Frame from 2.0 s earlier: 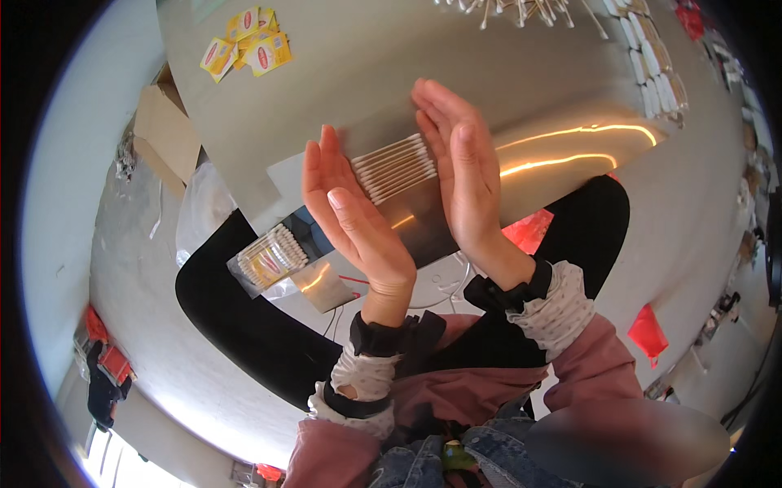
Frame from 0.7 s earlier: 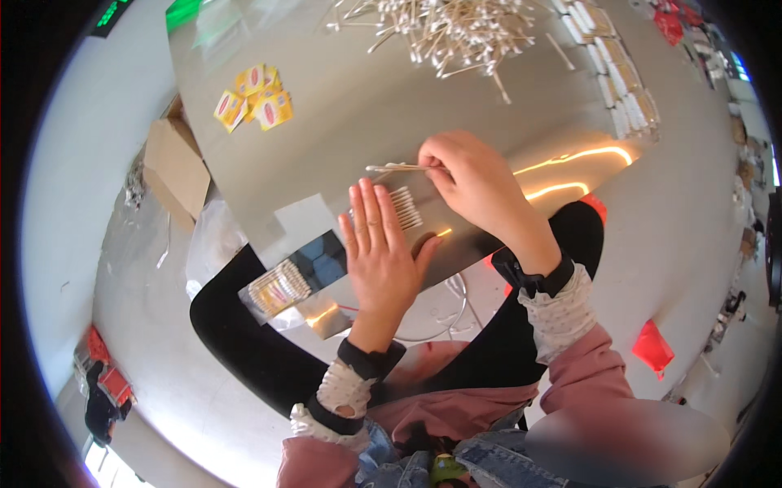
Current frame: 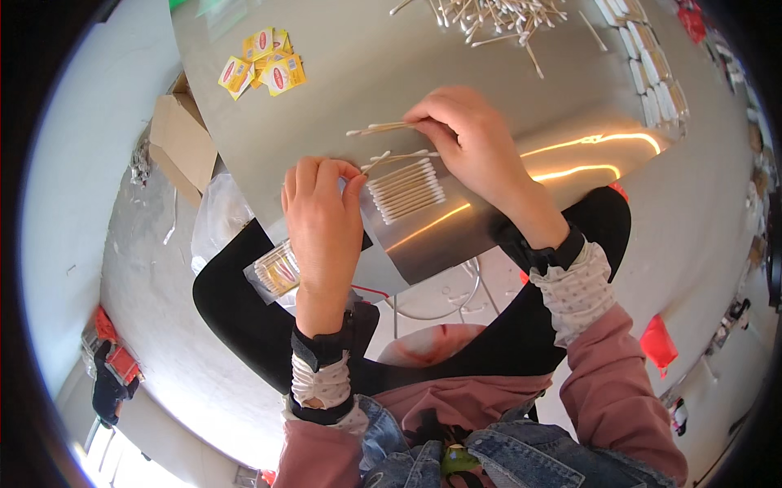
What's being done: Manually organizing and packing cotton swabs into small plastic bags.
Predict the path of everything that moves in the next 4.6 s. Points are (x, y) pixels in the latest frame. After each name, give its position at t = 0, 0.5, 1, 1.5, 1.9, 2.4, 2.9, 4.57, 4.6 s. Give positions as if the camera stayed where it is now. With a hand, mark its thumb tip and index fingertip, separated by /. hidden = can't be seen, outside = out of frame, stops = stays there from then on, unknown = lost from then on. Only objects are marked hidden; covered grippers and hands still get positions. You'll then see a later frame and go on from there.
single cotton swab: (373, 163) (342, 106) (369, 117) stops
single cotton swab: (376, 129) (381, 134) (384, 141) (383, 145) (382, 148) (377, 165) (375, 166) (385, 143) (385, 143)
single cotton swab: (393, 124) (393, 115) (403, 111) (399, 140) (400, 137) (394, 143) (394, 143) (379, 111) (377, 109)
left hand: (357, 179)/(350, 174) (331, 126)/(325, 127) (359, 149)/(353, 139) (314, 187)/(310, 183) (365, 173)/(360, 167) (351, 180)/(342, 177) (355, 184)/(341, 184) (370, 108)/(361, 106) (363, 105)/(354, 104)
right hand: (422, 122)/(419, 118) (420, 108)/(418, 104) (431, 111)/(429, 104) (422, 131)/(418, 126) (441, 150)/(440, 143) (428, 152)/(430, 145) (422, 154)/(423, 150) (656, 199)/(665, 180) (659, 189)/(666, 166)

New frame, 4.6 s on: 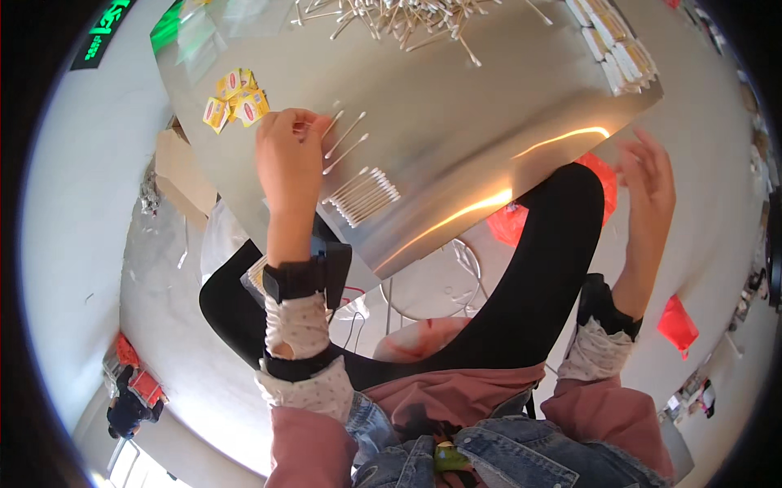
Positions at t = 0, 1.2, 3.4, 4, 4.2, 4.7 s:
left hand: (322, 123)/(314, 123) (390, 188)/(345, 144) (420, 216)/(348, 172) unknown
right hand: (628, 152)/(634, 127) (384, 113)/(367, 100) (422, 191)/(415, 194) (417, 184)/(412, 187) (416, 181)/(411, 185) (412, 170)/(406, 174)

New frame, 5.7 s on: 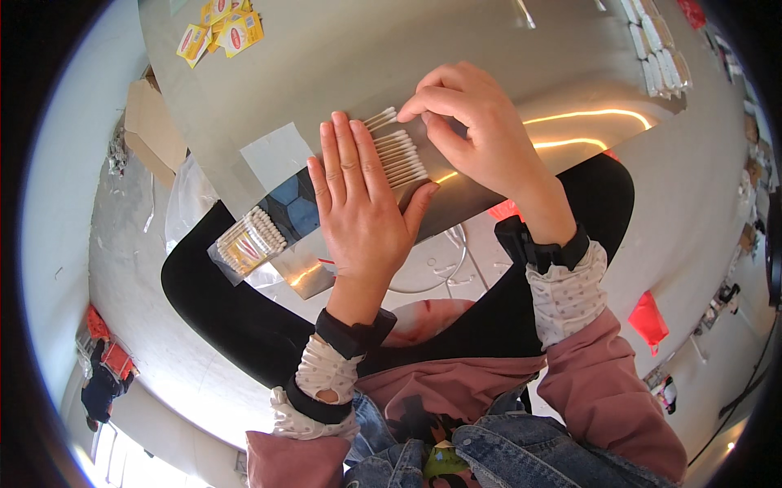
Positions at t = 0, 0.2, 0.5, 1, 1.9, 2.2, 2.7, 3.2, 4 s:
single cotton swab: (378, 117) (378, 117) (378, 117) (378, 117) (378, 117) (378, 117) (462, 36) hidden hidden
single cotton swab: (381, 124) (380, 121) (380, 120) (382, 111) (542, 23) (565, 34) (493, 70) hidden hidden
right hand: (430, 117)/(418, 120) (430, 119)/(419, 121) (404, 106)/(405, 104) (420, 92)/(419, 83) (549, 45)/(541, 27) (553, 44)/(538, 38) (466, 46)/(477, 41) (644, 191)/(643, 201) (433, 142)/(437, 138)

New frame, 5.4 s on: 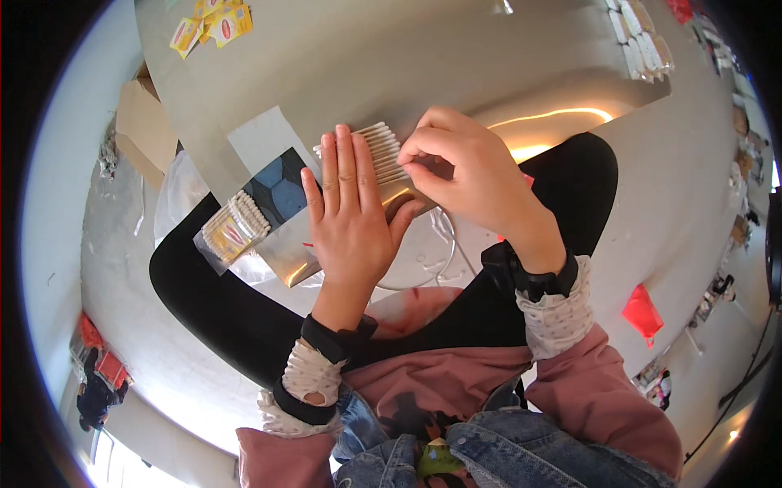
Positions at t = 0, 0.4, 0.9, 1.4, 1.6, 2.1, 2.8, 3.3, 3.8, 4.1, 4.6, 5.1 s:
row of cotton swabs: (373, 156) (372, 150) (369, 153) (366, 156) (376, 156) (379, 157) (364, 163) (367, 170) (327, 162) (301, 171) (298, 173) (302, 164)
single cotton swab: hidden hidden hidden outside outside (366, 98) hidden hidden hidden hidden hidden hidden
right hand: (416, 163)/(420, 157) (398, 162)/(407, 156) (600, 165)/(606, 161) (578, 72)/(580, 60) (499, 6)/(510, 2) (409, 89)/(407, 87) (389, 101)/(368, 81) (370, 121)/(374, 76) (317, 123)/(294, 81) (279, 135)/(255, 99) (274, 147)/(251, 111) (283, 135)/(255, 103)

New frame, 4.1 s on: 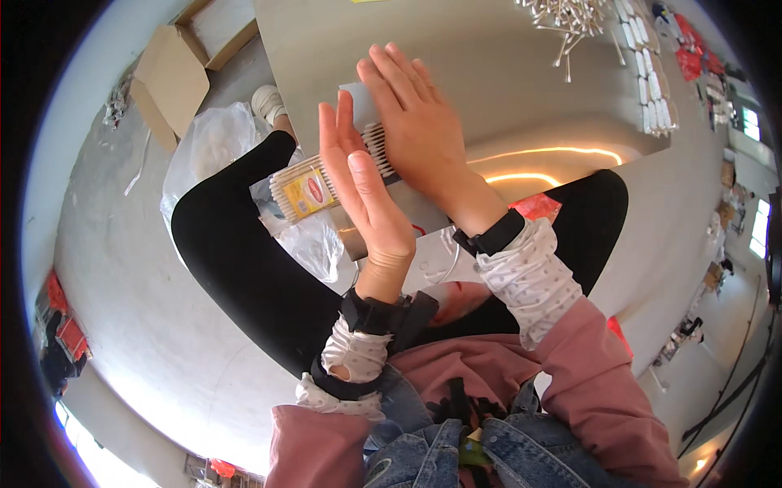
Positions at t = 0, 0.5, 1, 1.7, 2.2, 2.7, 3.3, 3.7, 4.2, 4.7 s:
row of cotton swabs: (380, 149) (377, 149) (380, 143) (381, 140) (382, 146) (379, 144) (406, 127) (423, 128) stops
plastic swab bag with yellow label: (299, 193) (299, 193) (302, 186) (274, 199) (274, 199) (322, 175) stops
left hand: (345, 152)/(324, 102) (352, 157)/(330, 99) (325, 197)/(333, 159) (290, 170)/(303, 120) (333, 148)/(319, 105) (290, 130)/(291, 156) (335, 183)/(312, 137) (338, 207)/(323, 147) (339, 201)/(325, 144) (342, 201)/(326, 146)
right hand: (380, 106)/(368, 64) (371, 116)/(359, 73) (381, 108)/(365, 68) (382, 109)/(360, 68) (381, 106)/(369, 63) (391, 104)/(366, 60) (406, 84)/(397, 46) (371, 130)/(355, 93) (361, 138)/(348, 98) (353, 142)/(339, 101)

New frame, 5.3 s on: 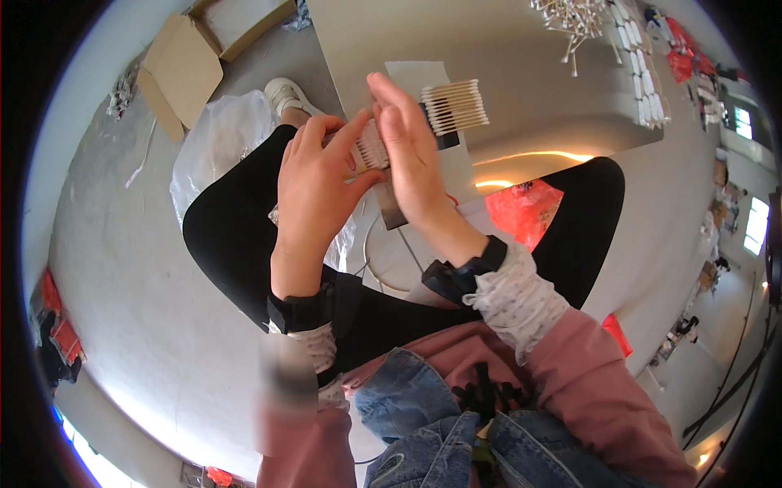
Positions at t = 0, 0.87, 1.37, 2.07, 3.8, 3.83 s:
row of cotton swabs: (455, 107) (405, 127) (397, 129) (397, 131) (382, 137) (382, 138)
plastic swab bag with yellow label: (362, 151) (350, 153) (333, 156) (306, 160) (348, 151) (348, 152)
left hand: (370, 171)/(361, 115) (333, 110)/(330, 137) (397, 158)/(384, 93) (399, 145)/(393, 96) (334, 103)/(332, 141) (333, 103)/(331, 141)
right hand: (400, 104)/(387, 70) (412, 75)/(402, 39) (399, 79)/(392, 41) (400, 81)/(391, 39) (378, 86)/(371, 50) (377, 86)/(370, 50)

